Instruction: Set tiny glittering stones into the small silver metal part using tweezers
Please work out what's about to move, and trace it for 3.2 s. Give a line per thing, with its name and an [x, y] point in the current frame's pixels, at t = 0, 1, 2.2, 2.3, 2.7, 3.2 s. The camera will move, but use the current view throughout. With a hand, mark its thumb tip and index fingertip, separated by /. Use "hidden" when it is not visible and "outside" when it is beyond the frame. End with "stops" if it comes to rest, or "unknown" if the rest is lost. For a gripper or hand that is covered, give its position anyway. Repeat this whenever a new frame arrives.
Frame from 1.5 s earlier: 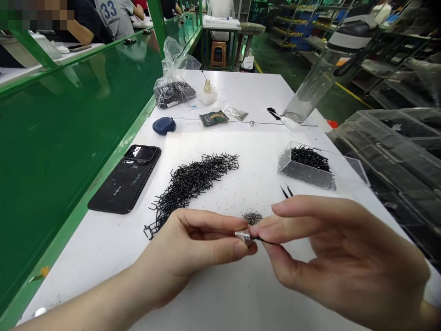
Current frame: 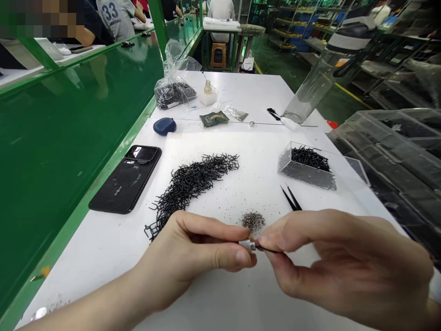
small silver metal part: [247, 246] [251, 249] [251, 242] [250, 242] [250, 242] [239, 228]
small bent black piece: [267, 249] [271, 252] [270, 245] [270, 247] [268, 246] [284, 212]
left hand: [265, 264]/[246, 236] [276, 269]/[253, 240] [270, 259]/[254, 234] [269, 258]/[254, 233] [269, 251]/[255, 224] [254, 237]/[257, 221]
right hand: [271, 238]/[282, 252] [269, 246]/[280, 263] [266, 240]/[279, 251] [267, 242]/[280, 251] [265, 243]/[276, 246] [277, 218]/[295, 202]

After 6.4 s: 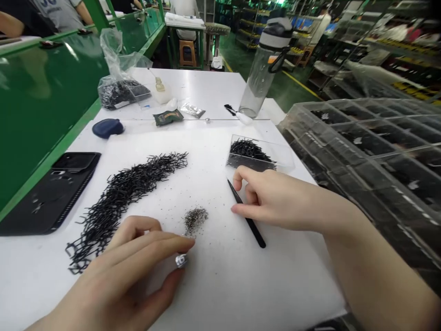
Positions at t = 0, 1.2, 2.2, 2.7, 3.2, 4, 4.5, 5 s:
small silver metal part: [181, 261] [184, 260] [185, 262] [185, 262] [184, 261] stops
black tweezers: [247, 216] [241, 191] [241, 188] [240, 189] [240, 190] [238, 209] stops
left hand: [167, 256]/[189, 246] [173, 260]/[191, 254] [181, 260]/[193, 257] [179, 260]/[192, 257] [177, 260]/[192, 257] [185, 257]/[193, 259] [208, 268]/[201, 243] [188, 258]/[193, 257]
right hand: [237, 210]/[240, 199] [204, 223]/[201, 221] [206, 222]/[205, 219] [203, 222]/[204, 222] [203, 222]/[203, 222] [199, 260]/[187, 257] [201, 258]/[189, 254] [199, 254]/[187, 252]

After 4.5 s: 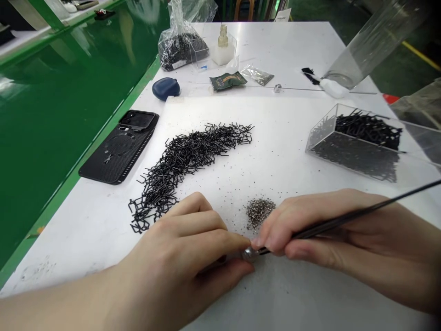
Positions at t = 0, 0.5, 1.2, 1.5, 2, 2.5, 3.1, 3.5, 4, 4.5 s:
black tweezers: [351, 216] [351, 218] [352, 217] [352, 215] [363, 206] [370, 187] stops
left hand: [278, 275]/[266, 239] [249, 252]/[258, 254] [247, 251]/[257, 255] [249, 251]/[259, 254] [248, 251]/[255, 255] [242, 250]/[256, 252] stops
right hand: [276, 263]/[266, 257] [273, 258]/[262, 252] [272, 267]/[260, 256] [274, 266]/[264, 254] [286, 242]/[279, 235] [285, 224]/[279, 217] [283, 217]/[278, 219] [280, 214]/[277, 216] [282, 217]/[279, 219] [280, 218]/[275, 215]

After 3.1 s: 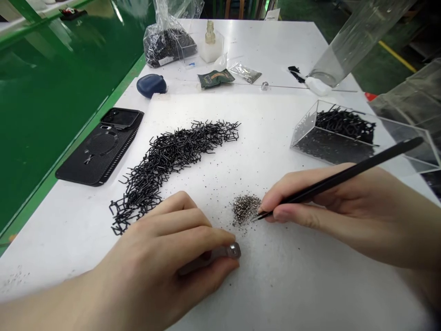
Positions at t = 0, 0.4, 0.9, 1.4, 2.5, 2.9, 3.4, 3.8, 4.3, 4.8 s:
black tweezers: [341, 177] [341, 177] [341, 177] [341, 179] [335, 221] [337, 223] [336, 212] [335, 211] [351, 234] [326, 238]
left hand: [228, 245]/[240, 250] [228, 246]/[240, 250] [228, 246]/[240, 249] [229, 246]/[241, 248] [224, 247]/[235, 253] [219, 262]/[233, 262] [225, 254]/[234, 258] [226, 253]/[236, 256] [223, 245]/[239, 249] [225, 254]/[234, 252]
right hand: [266, 212]/[262, 214] [263, 210]/[261, 212] [265, 212]/[262, 214] [263, 213]/[259, 211] [262, 272]/[247, 257] [252, 268]/[241, 260] [254, 254]/[245, 253] [255, 249]/[246, 253] [328, 195]/[298, 202] [243, 165]/[228, 176]

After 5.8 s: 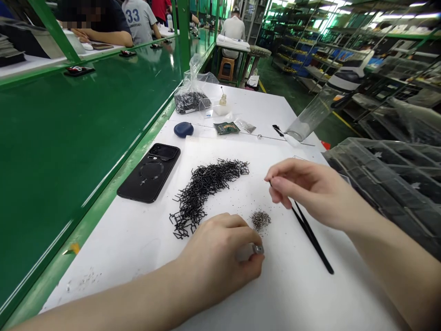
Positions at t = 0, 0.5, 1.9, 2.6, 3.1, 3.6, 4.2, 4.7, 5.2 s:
small silver metal part: [257, 249] [254, 226] [260, 219] [261, 219] [262, 224] [263, 226] [262, 227] [263, 223] [259, 221]
small bent black piece: [270, 183] [277, 205] [276, 220] [274, 223] [274, 227] [273, 228] [274, 228] [275, 225] [287, 208]
left hand: [251, 253]/[263, 252] [257, 240]/[269, 229] [270, 230]/[267, 212] [278, 226]/[267, 214] [282, 236]/[266, 221] [283, 240]/[266, 225] [282, 250]/[265, 223] [279, 233]/[263, 219] [270, 230]/[274, 218]
right hand: [262, 177]/[261, 184] [273, 207]/[275, 204] [278, 219]/[287, 216] [283, 223]/[280, 224] [282, 223]/[284, 232] [278, 230]/[287, 238] [276, 228]/[284, 235] [276, 226]/[282, 232] [281, 212]/[298, 206]

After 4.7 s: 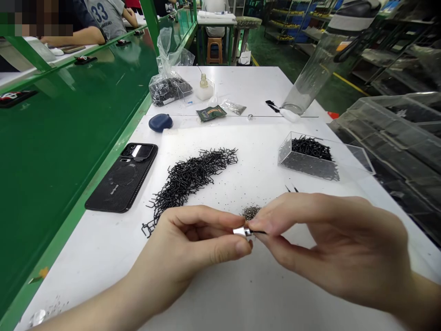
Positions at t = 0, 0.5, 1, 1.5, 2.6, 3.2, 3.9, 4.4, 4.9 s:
small silver metal part: [242, 232] [237, 229] [244, 242] [250, 256] [250, 256] [247, 256] [244, 256] stops
small bent black piece: [259, 232] [275, 206] [272, 208] [273, 207] [260, 226] [254, 238] [283, 189] [292, 173] [284, 168]
left hand: [262, 245]/[242, 226] [254, 238]/[254, 225] [246, 260]/[265, 265] [234, 252]/[262, 217] [238, 238]/[269, 214] [249, 246]/[271, 231] [234, 251]/[267, 256] [235, 246]/[263, 250] unknown
right hand: [264, 230]/[265, 247] [270, 210]/[287, 205] [265, 212]/[278, 202] [264, 209]/[279, 199] [250, 234]/[262, 217] [248, 247]/[250, 223] [328, 125]/[322, 125] [305, 174]/[284, 177] [293, 169]/[279, 173]

